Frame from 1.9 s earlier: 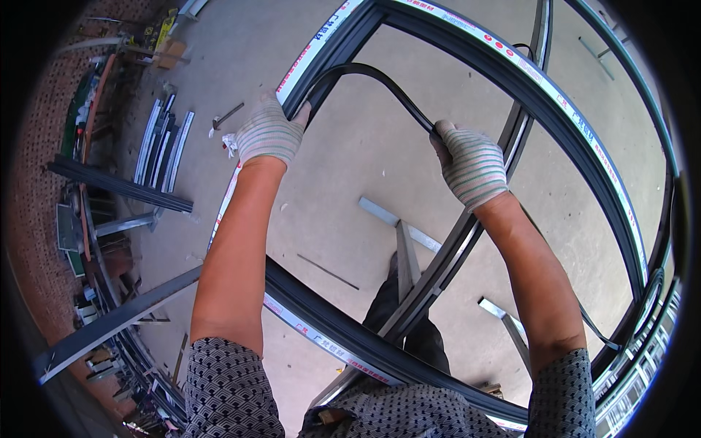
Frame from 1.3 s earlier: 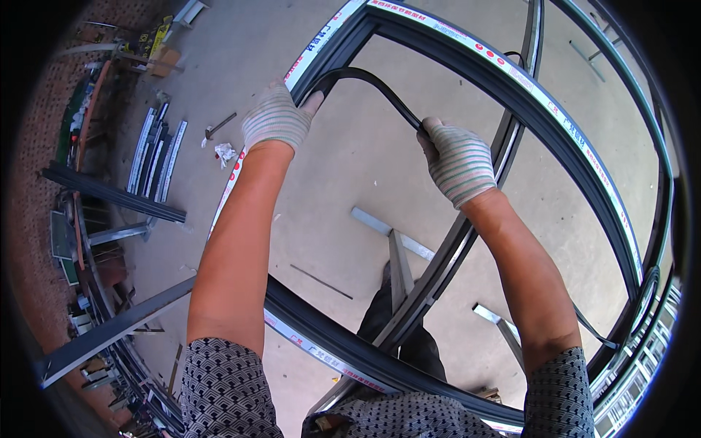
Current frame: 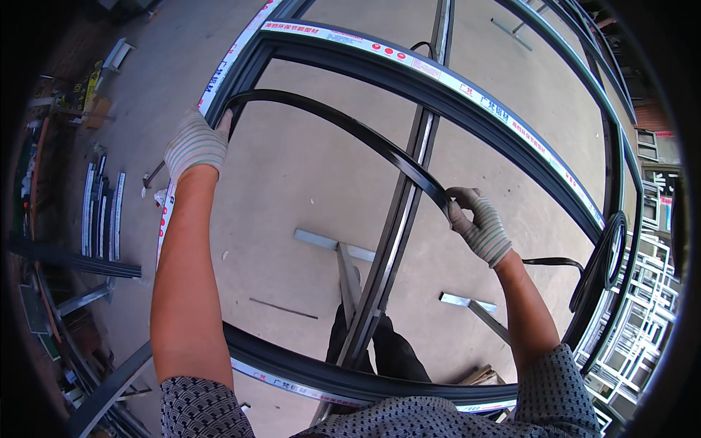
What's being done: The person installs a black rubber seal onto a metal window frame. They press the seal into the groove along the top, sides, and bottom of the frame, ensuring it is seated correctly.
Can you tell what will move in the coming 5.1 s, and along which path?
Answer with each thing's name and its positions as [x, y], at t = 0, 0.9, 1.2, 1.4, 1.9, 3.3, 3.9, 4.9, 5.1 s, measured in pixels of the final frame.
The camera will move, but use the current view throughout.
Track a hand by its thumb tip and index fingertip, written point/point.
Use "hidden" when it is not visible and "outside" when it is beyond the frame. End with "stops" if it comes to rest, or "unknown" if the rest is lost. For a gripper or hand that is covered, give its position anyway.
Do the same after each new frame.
black rubber seal strip: [386, 148] [438, 103] [429, 101] [422, 99] [420, 98] [419, 89] [424, 93] [403, 86] [401, 85]
left hand: [227, 112]/[195, 117] [223, 114]/[190, 117] [227, 114]/[192, 118] [225, 123]/[190, 113] [218, 139]/[186, 128] [190, 240]/[161, 237] [227, 128]/[192, 128] [244, 86]/[209, 86] [248, 78]/[214, 78]
right hand: [448, 210]/[449, 196] [467, 118]/[473, 110] [465, 119]/[465, 103] [462, 119]/[465, 108] [462, 118]/[466, 108] [468, 109]/[466, 78] [463, 118]/[467, 107] [440, 110]/[446, 101] [438, 110]/[445, 100]

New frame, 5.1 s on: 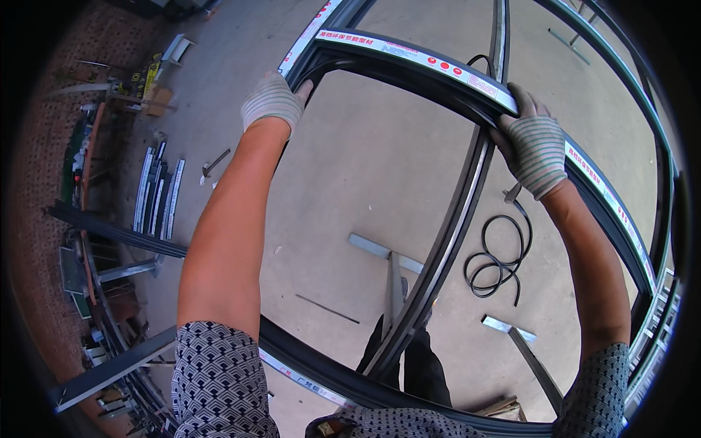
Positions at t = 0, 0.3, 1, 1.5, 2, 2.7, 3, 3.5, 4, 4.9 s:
black rubber seal strip: [462, 102] [460, 99] [460, 97] [457, 96] [453, 97] [452, 95] [451, 94] [412, 81] stops
left hand: [309, 84]/[274, 81] [310, 80]/[275, 78] [319, 66]/[282, 61] [315, 65]/[282, 64] [320, 58]/[289, 58] [323, 53]/[292, 52] [322, 52]/[291, 53] [324, 58]/[292, 52] [326, 58]/[295, 52] [324, 54]/[310, 35]
right hand: [499, 130]/[505, 120] [495, 127]/[500, 116] [493, 127]/[497, 116] [487, 122]/[491, 110] [483, 120]/[491, 114] [480, 116]/[489, 112] [478, 117]/[488, 111] [439, 100]/[440, 85] [433, 92]/[427, 65] [439, 85]/[428, 61]

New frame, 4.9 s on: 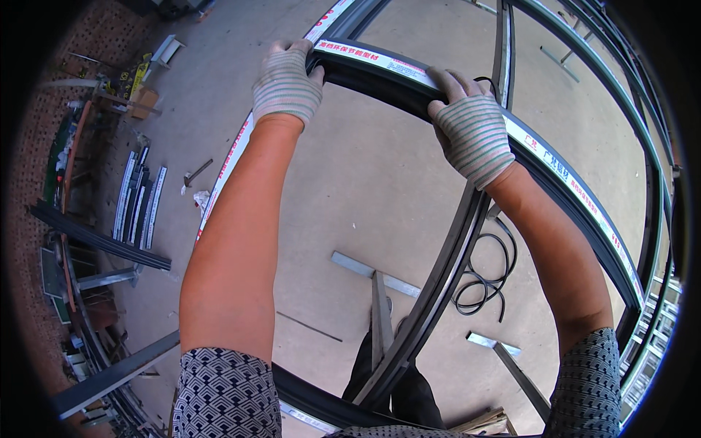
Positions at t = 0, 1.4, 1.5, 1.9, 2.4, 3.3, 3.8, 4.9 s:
left hand: [318, 68]/[305, 46] [309, 64]/[306, 53] [309, 64]/[306, 54] [314, 66]/[306, 49] [315, 70]/[291, 47] [316, 68]/[311, 26] [358, 90]/[346, 85] [343, 68]/[340, 71]
right hand: [440, 109]/[431, 83] [438, 105]/[430, 76] [434, 103]/[430, 73] [430, 101]/[429, 71] [429, 100]/[430, 70] [425, 99]/[428, 71] [429, 101]/[432, 73] [442, 107]/[428, 85]

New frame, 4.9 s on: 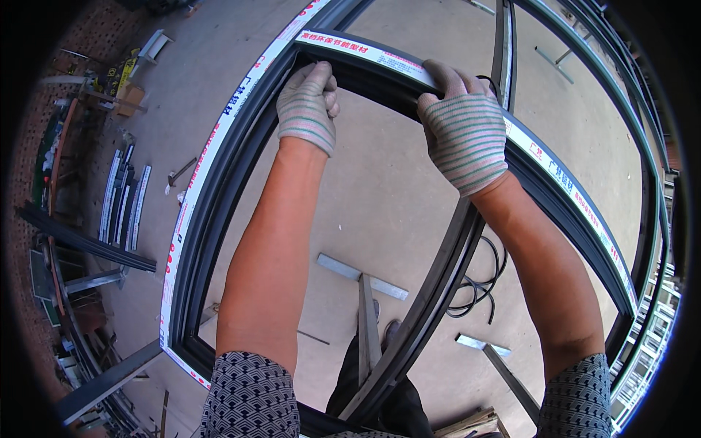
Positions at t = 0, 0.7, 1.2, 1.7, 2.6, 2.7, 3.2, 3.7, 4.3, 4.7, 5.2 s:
left hand: [328, 62]/[325, 66] [326, 63]/[323, 68] [328, 60]/[326, 66] [327, 58]/[329, 64] [328, 54]/[327, 60] [328, 53]/[326, 60] [330, 53]/[328, 61] [388, 71]/[384, 83] [381, 77]/[381, 83] [380, 76]/[381, 84] [369, 74]/[371, 85]
right hand: [437, 108]/[423, 82] [436, 111]/[428, 96] [436, 101]/[426, 87] [438, 100]/[423, 84] [417, 89]/[423, 59] [416, 89]/[423, 61] [413, 90]/[420, 59] stops

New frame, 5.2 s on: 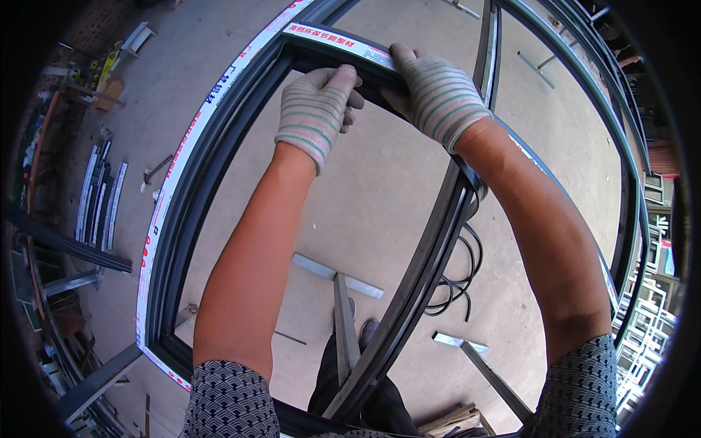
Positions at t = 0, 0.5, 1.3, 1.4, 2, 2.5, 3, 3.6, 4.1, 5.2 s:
black rubber seal strip: [377, 80] [372, 76] [341, 62] [339, 62] [314, 53] [302, 54] [297, 52] [290, 50] [290, 50] [447, 140]
left hand: [353, 67]/[354, 78] [238, 116]/[203, 106] [240, 114]/[202, 104] [239, 114]/[202, 105] [241, 113]/[201, 102] [243, 112]/[202, 101] [242, 114]/[202, 102] [240, 115]/[200, 104] [244, 120]/[200, 106] [287, 56]/[246, 43]
right hand: [390, 87]/[401, 59] [385, 84]/[400, 57] [353, 69]/[379, 48] [352, 69]/[378, 48] [326, 55]/[355, 44] [314, 54]/[343, 39] [303, 51]/[336, 33] [294, 50]/[326, 33] [300, 52]/[328, 35] [479, 164]/[507, 116]

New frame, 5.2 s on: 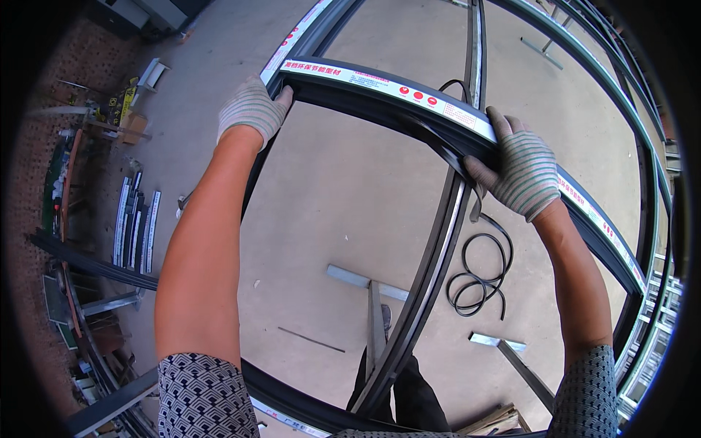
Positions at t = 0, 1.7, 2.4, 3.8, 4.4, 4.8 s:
black rubber seal strip: [440, 143] [475, 154] [447, 149] [436, 135] stops
left hand: [289, 90]/[252, 82] [288, 85]/[254, 87] [285, 85]/[250, 83] [286, 86]/[255, 82] [287, 86]/[254, 73] [351, 107]/[345, 47]
right hand: [474, 161]/[495, 109] [513, 186]/[519, 178] [464, 175]/[470, 169] [448, 149]/[455, 148] stops

